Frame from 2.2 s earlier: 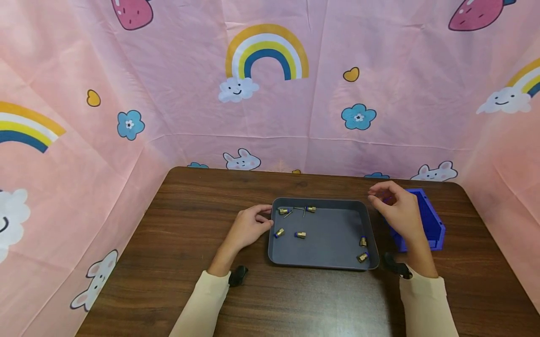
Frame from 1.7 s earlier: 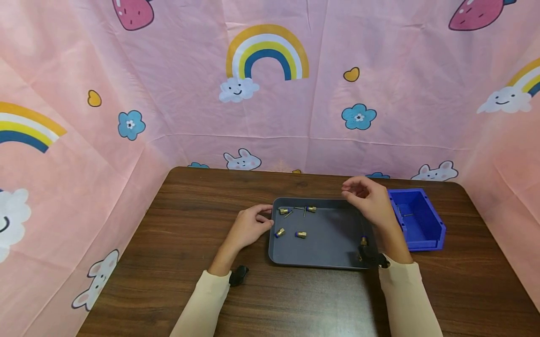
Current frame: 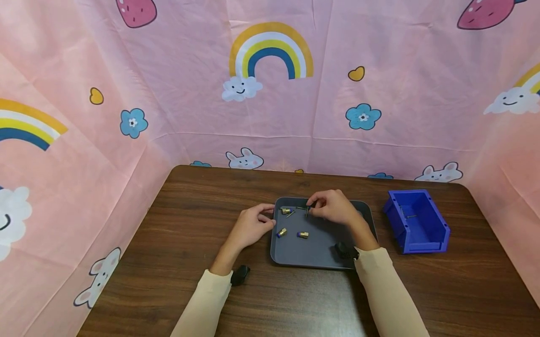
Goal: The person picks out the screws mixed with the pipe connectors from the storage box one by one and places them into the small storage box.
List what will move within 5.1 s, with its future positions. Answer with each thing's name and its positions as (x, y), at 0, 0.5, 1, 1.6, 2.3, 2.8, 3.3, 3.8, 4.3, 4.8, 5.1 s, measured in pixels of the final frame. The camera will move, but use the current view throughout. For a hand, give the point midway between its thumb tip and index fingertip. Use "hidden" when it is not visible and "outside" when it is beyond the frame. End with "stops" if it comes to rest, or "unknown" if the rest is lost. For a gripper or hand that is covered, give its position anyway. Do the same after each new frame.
thin metal screw: (307, 211) (307, 211) (310, 212) (312, 216) (310, 216) (310, 214) (317, 212) (328, 205) (343, 201) (359, 200) (373, 198)
right hand: (300, 208) (299, 212) (300, 215) (304, 215) (304, 216) (304, 214) (311, 213) (323, 206) (337, 202) (353, 199) (368, 199)

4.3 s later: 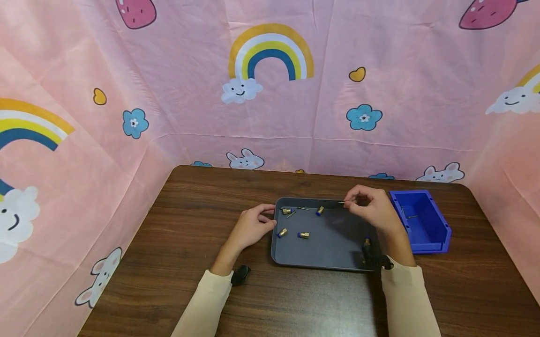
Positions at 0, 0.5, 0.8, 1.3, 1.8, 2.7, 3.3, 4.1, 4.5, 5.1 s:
thin metal screw: (343, 202) (360, 201) (374, 199) (400, 198) (416, 200) (419, 200) hidden hidden hidden hidden
right hand: (337, 203) (354, 200) (369, 199) (395, 199) (410, 201) (413, 201) (410, 200) (370, 191) (351, 192) (335, 189)

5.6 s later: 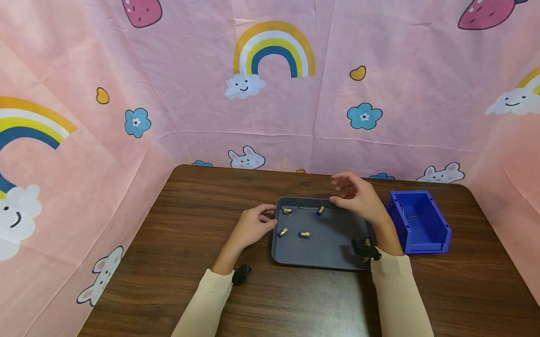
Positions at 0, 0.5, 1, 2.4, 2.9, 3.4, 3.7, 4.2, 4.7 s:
thin metal screw: (304, 208) (304, 208) (304, 208) (305, 222) (305, 222) (303, 219) (303, 217) (307, 213) (316, 208)
right hand: (323, 188) (304, 193) (296, 206) (297, 218) (299, 221) (298, 220) (299, 217) (302, 212) (310, 209)

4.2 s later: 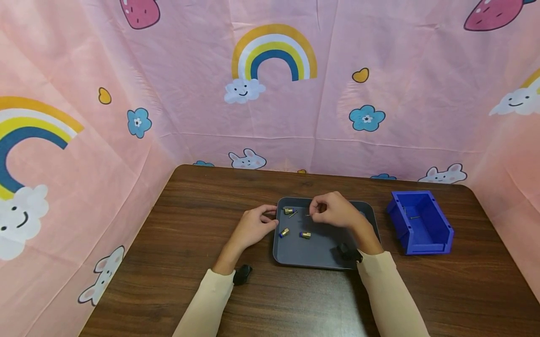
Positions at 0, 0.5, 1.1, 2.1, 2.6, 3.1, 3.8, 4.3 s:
thin metal screw: (309, 216) (318, 211) (334, 207) (369, 201) (392, 200) (409, 201) (417, 204) hidden
right hand: (304, 215) (312, 212) (329, 208) (362, 201) (386, 201) (404, 202) (412, 202) (414, 203)

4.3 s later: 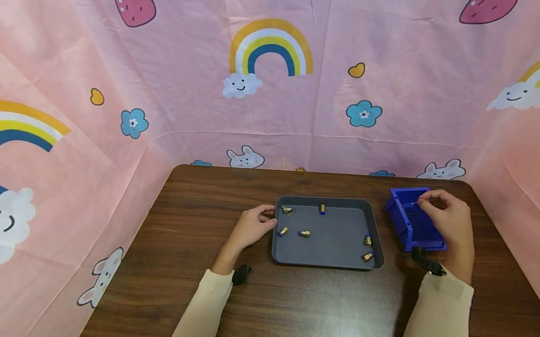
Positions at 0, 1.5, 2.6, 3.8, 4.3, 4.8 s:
right hand: (412, 199) (387, 192) (335, 190) (291, 197) (285, 206) (287, 211)

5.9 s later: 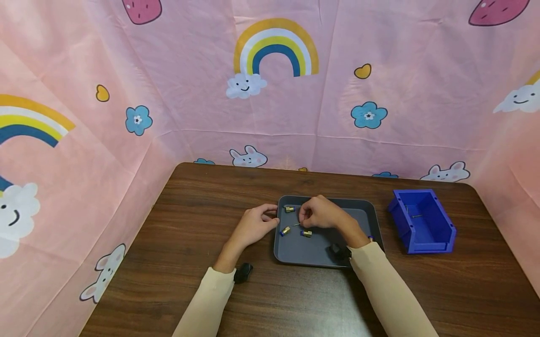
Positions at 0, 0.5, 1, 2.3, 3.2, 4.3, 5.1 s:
thin metal screw: (298, 225) (299, 223) (304, 217) (334, 208) (366, 200) (412, 199) (418, 201)
right hand: (294, 223) (295, 222) (299, 217) (329, 209) (361, 202) (408, 202) (417, 203)

